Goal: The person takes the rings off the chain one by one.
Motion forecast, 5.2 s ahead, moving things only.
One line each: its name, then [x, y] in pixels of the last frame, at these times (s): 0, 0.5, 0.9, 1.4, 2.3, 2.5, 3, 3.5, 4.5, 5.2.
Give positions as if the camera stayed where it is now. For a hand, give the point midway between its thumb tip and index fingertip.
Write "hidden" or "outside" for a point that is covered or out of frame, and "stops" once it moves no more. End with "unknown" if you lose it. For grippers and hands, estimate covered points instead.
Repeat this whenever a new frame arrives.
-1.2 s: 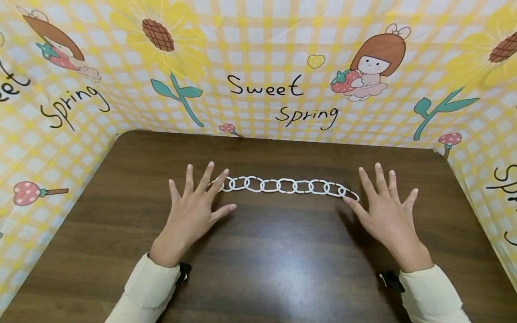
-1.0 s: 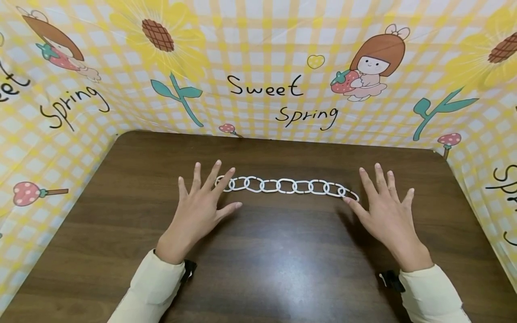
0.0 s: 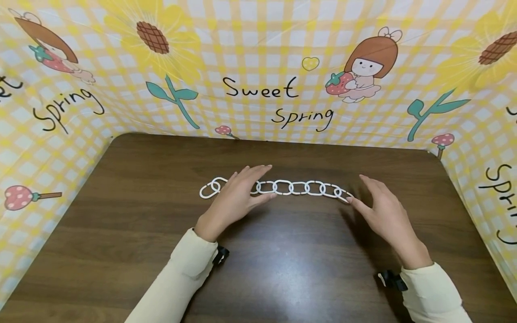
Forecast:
left hand: [265, 180] [285, 174] [302, 175] [314, 177] [320, 181] [321, 182] [320, 182] stops

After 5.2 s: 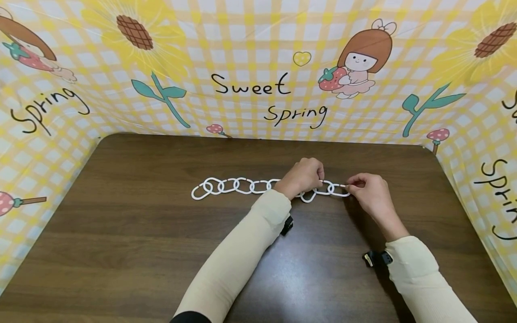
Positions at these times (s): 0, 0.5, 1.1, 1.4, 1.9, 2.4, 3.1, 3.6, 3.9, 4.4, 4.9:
left hand: [311, 182] [312, 179] [312, 178] [311, 177] [314, 177] [316, 176] [315, 174] [320, 176] stops

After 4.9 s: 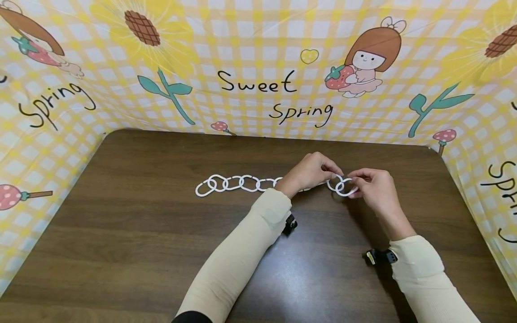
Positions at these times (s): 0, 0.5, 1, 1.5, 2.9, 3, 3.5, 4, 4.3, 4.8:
white plastic ring: [347, 187] [347, 187] [350, 184] [357, 174] [374, 160] stops
right hand: [341, 178] [341, 177] [345, 174] [353, 166] [370, 155] stops

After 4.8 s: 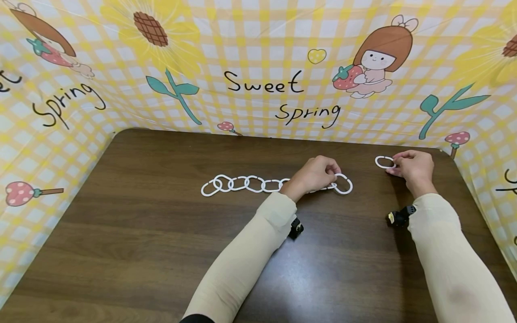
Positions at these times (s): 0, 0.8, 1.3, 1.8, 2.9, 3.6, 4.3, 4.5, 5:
right hand: [380, 158] [382, 154] [376, 157] [371, 159] [344, 176] [337, 177] stops

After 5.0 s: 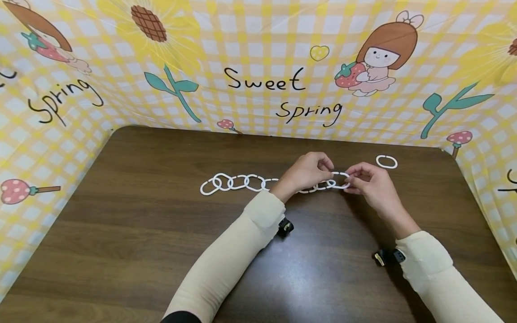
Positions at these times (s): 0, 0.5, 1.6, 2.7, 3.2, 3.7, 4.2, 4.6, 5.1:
left hand: [323, 172] [317, 176] [314, 188] [313, 184] [313, 181] [312, 179] stops

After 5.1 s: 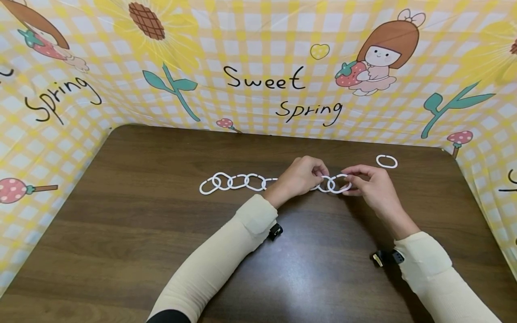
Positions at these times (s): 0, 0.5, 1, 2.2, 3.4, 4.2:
white plastic ring: [340, 184] [338, 185] [338, 186] [340, 188] [369, 176] [393, 173]
right hand: [335, 174] [332, 175] [330, 175] [331, 177] [365, 167] [388, 167]

